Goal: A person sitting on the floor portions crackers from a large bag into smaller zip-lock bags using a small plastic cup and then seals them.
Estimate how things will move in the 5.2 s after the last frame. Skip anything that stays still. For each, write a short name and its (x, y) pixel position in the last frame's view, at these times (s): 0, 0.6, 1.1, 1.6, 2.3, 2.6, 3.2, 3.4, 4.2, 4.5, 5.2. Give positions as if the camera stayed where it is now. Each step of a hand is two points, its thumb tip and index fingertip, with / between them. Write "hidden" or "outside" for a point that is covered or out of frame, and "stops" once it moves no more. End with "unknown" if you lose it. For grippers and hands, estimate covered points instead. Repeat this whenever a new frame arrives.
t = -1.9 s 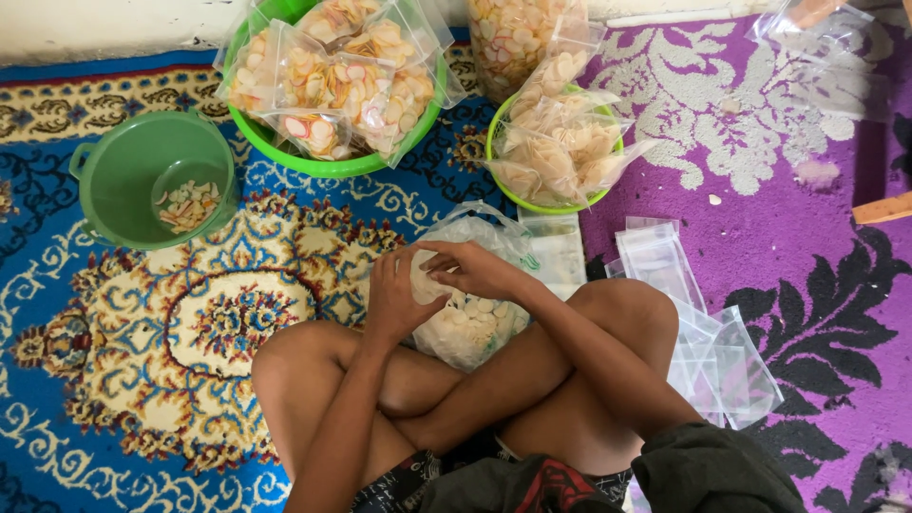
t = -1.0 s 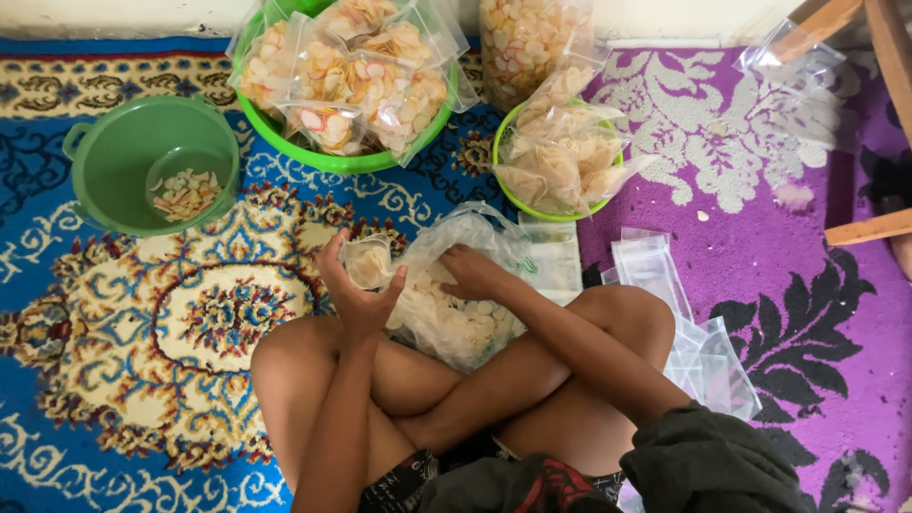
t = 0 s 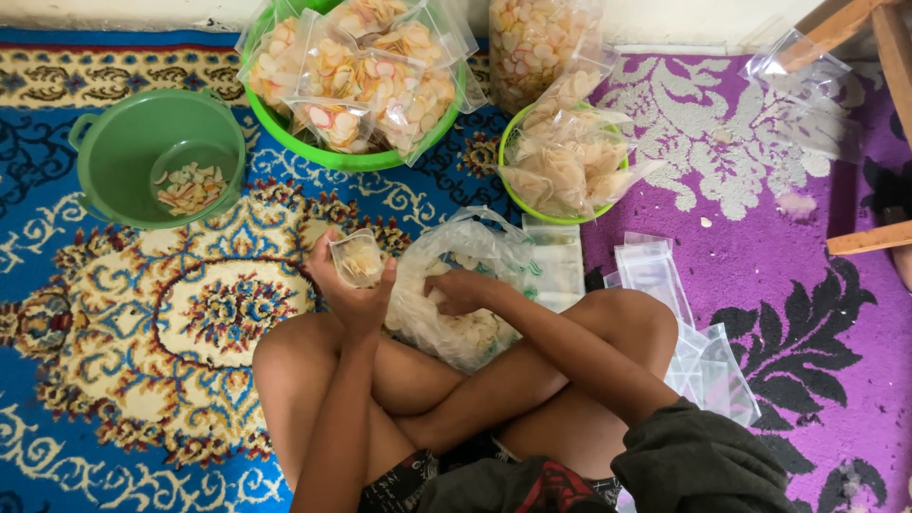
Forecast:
small clear zip-lock bag of white crackers: (358, 261) (370, 256) (370, 256) (373, 257) (425, 269) (436, 268) (439, 267) (439, 269) (437, 270) (438, 269) (407, 258)
left hand: (400, 260)/(331, 233) (408, 257)/(347, 227) (407, 256)/(347, 226) (410, 259)/(350, 226) (452, 288)/(421, 232) (460, 287)/(431, 234) (464, 289)/(430, 241) (462, 288)/(429, 241) (458, 288)/(429, 240) (453, 289)/(428, 239) (428, 273)/(397, 223)
right hand: (443, 309)/(431, 294) (444, 328)/(430, 304) (446, 314)/(437, 306) (452, 276)/(441, 273) (477, 255)/(462, 252) (474, 246)/(458, 243) (451, 271)/(439, 253) (456, 266)/(437, 250) (465, 266)/(434, 249) (444, 265)/(432, 250) (464, 232)/(454, 237)

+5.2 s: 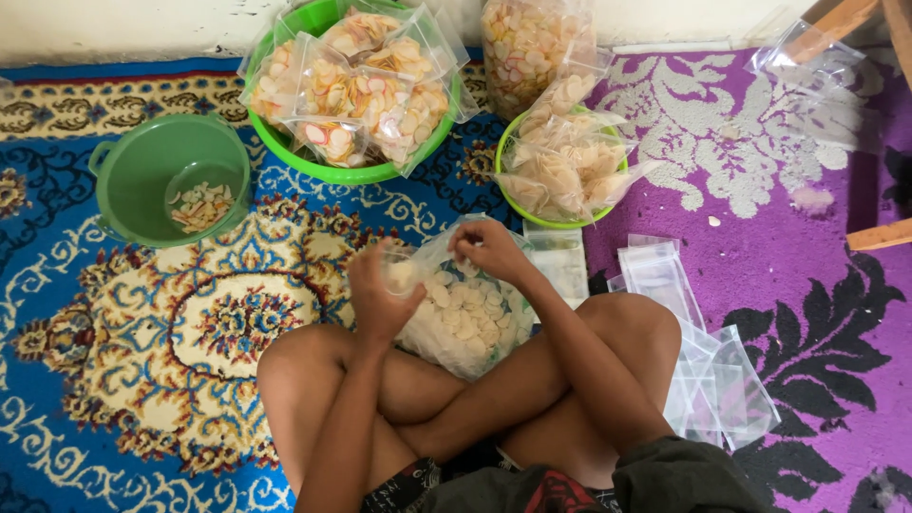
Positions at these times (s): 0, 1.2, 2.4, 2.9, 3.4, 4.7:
small clear zip-lock bag of white crackers: (402, 272) (377, 275) (433, 278) (427, 280) (398, 279) (349, 289)
left hand: (424, 285)/(391, 238) (415, 279)/(360, 243) (457, 299)/(425, 246) (452, 293)/(421, 242) (427, 286)/(386, 248) (388, 288)/(322, 260)
right hand: (459, 243)/(449, 249) (441, 301)/(435, 300) (454, 266)/(445, 259) (427, 281)/(422, 266) (433, 244)/(427, 230) (440, 277)/(446, 279)

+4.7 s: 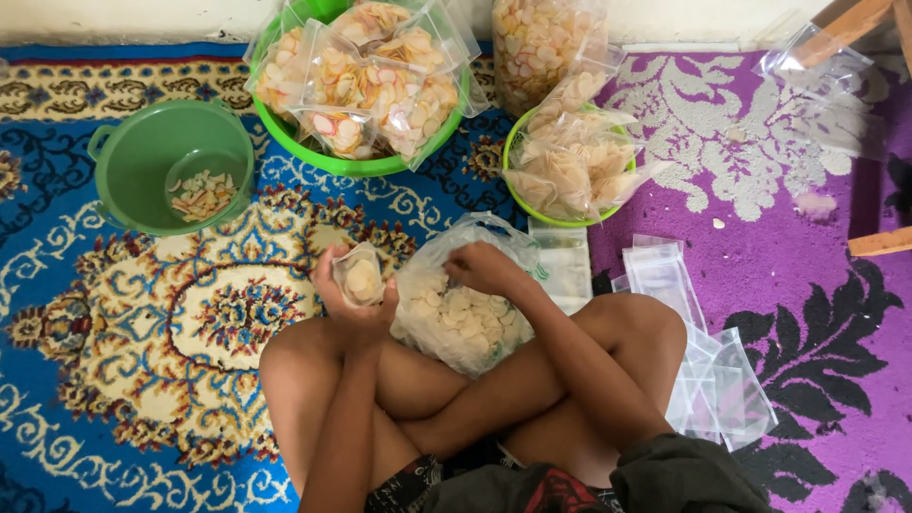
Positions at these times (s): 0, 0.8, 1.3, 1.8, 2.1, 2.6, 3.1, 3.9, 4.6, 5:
small clear zip-lock bag of white crackers: (359, 276) (374, 276) (391, 272) stops
left hand: (398, 277)/(332, 247) (407, 280)/(354, 246) (423, 281)/(376, 238) (425, 283)/(388, 234) stops
right hand: (448, 269)/(453, 271) (434, 313)/(425, 289) (438, 305)/(430, 295) (442, 297)/(435, 291) (441, 294)/(433, 291) (443, 298)/(433, 297) (444, 308)/(439, 303) (447, 303)/(442, 303) (448, 293)/(440, 296) (449, 291)/(439, 295)

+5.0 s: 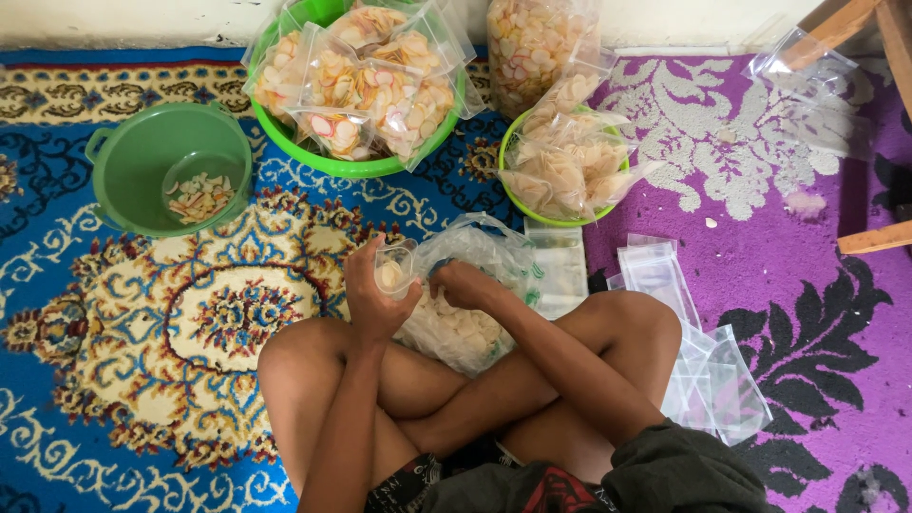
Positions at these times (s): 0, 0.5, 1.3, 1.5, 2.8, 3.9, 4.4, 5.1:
small clear zip-lock bag of white crackers: (393, 271) (394, 271) (395, 271) (395, 271) (398, 271) (419, 271) stops
left hand: (421, 279)/(384, 235) (421, 280)/(386, 236) (421, 280)/(386, 236) (421, 279)/(386, 235) (423, 280)/(390, 236) (441, 286)/(415, 238) stops
right hand: (446, 292)/(435, 297) (446, 292)/(436, 296) (444, 291)/(435, 295) (445, 291)/(435, 296) (449, 288)/(448, 287) (440, 251)/(430, 241) (434, 265)/(420, 258) (431, 262)/(420, 250)

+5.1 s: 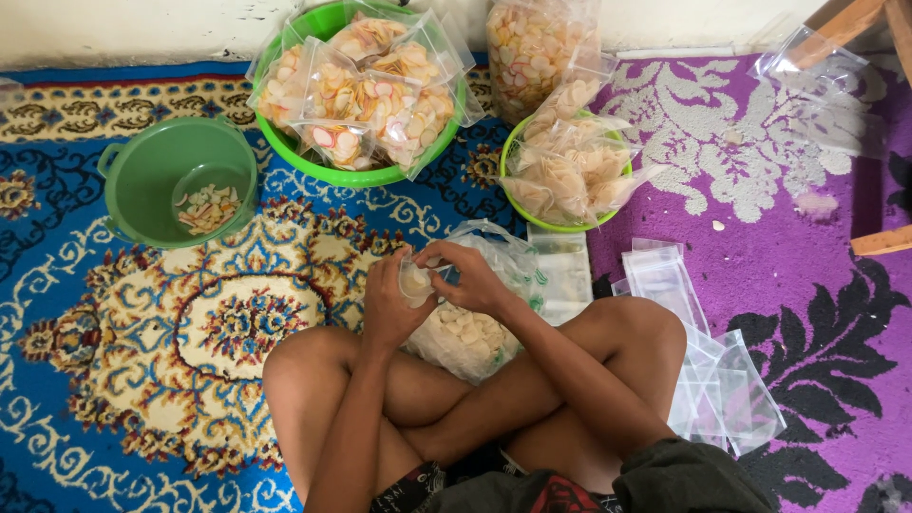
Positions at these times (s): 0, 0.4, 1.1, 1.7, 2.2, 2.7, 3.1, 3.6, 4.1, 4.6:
right hand: (430, 271)/(419, 260) (433, 258)/(423, 246) (426, 269)/(420, 264) (469, 301)/(470, 300) (469, 313)/(477, 293) (475, 336)/(476, 311) (473, 331)/(468, 314) (476, 325)/(467, 314) (478, 316)/(468, 305) (457, 264)/(453, 252)

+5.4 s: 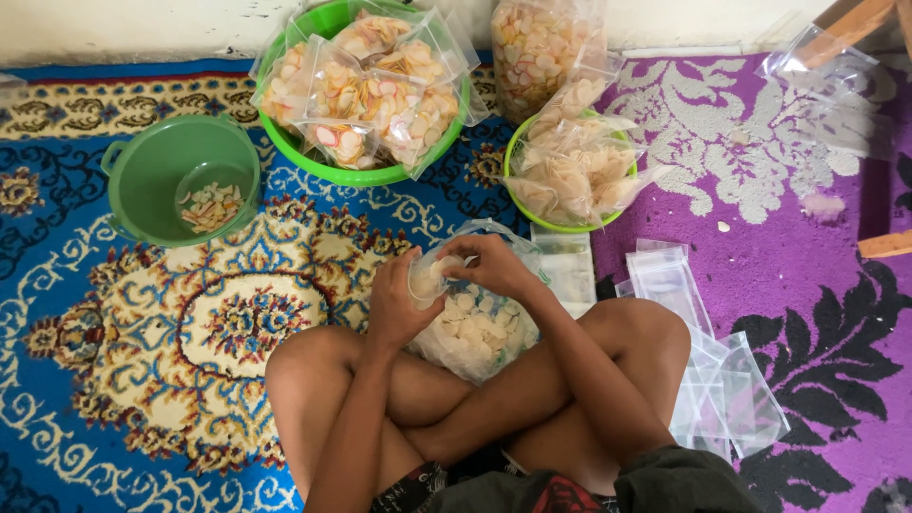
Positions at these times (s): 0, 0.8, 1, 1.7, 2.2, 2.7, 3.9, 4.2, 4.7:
right hand: (446, 271)/(440, 255) (429, 280)/(427, 255) (439, 271)/(422, 257) (456, 304)/(461, 300) (461, 334)/(452, 297) (471, 323)/(465, 312) (431, 273)/(428, 255) (427, 272)/(422, 263) (441, 253)/(437, 231)

